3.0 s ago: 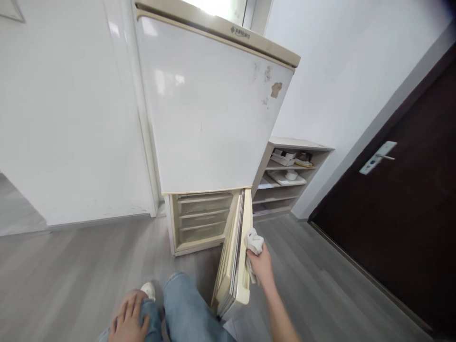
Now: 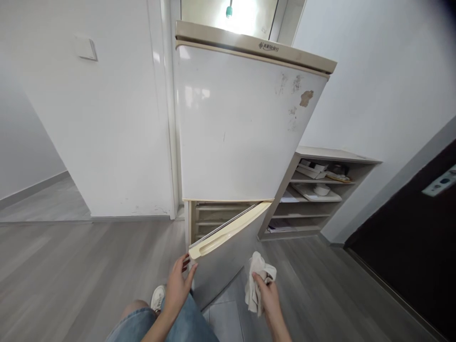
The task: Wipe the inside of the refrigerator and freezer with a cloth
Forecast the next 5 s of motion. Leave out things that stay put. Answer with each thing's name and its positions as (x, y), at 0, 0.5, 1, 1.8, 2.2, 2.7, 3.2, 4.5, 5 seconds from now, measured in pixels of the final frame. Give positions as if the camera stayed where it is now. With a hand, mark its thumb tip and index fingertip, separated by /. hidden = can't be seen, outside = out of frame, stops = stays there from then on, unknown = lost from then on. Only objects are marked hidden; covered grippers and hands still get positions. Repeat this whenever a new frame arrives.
white cleaning cloth: (255, 278) (256, 282) (267, 288) (261, 281) (258, 280) (255, 277) (255, 276) (257, 277) (252, 258)
white freezer door with cream trim: (227, 255) (226, 248) (227, 242) (225, 233) (224, 231) (224, 228) (224, 226) (225, 230) (225, 230)
left hand: (195, 264)/(189, 255) (188, 243)/(186, 238) (184, 230)/(184, 226) (183, 221)/(183, 218) (185, 216)/(183, 214) (188, 216)/(186, 212) (189, 215)/(187, 209) (192, 227)/(190, 221) (225, 262)/(227, 256)

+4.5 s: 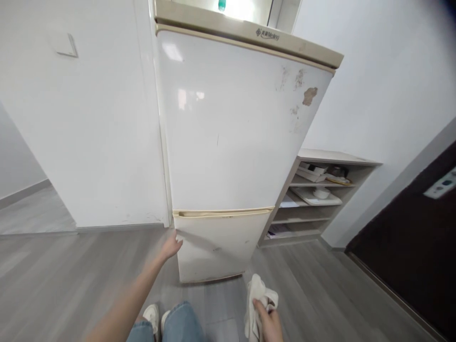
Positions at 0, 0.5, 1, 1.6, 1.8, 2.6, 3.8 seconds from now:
white cleaning cloth: (259, 302) (253, 283) (226, 296) (241, 297) (246, 294) (242, 299) (242, 332)
left hand: (184, 241)/(183, 233) (221, 289)/(224, 279) (216, 278)/(223, 276) (206, 284)/(208, 283) (205, 274)/(202, 274) (208, 276)/(206, 248) (223, 309)/(227, 306)
right hand: (255, 297)/(257, 301) (252, 289)/(252, 284) (235, 311)/(233, 290) (276, 292)/(272, 286) (280, 295)/(277, 287) unknown

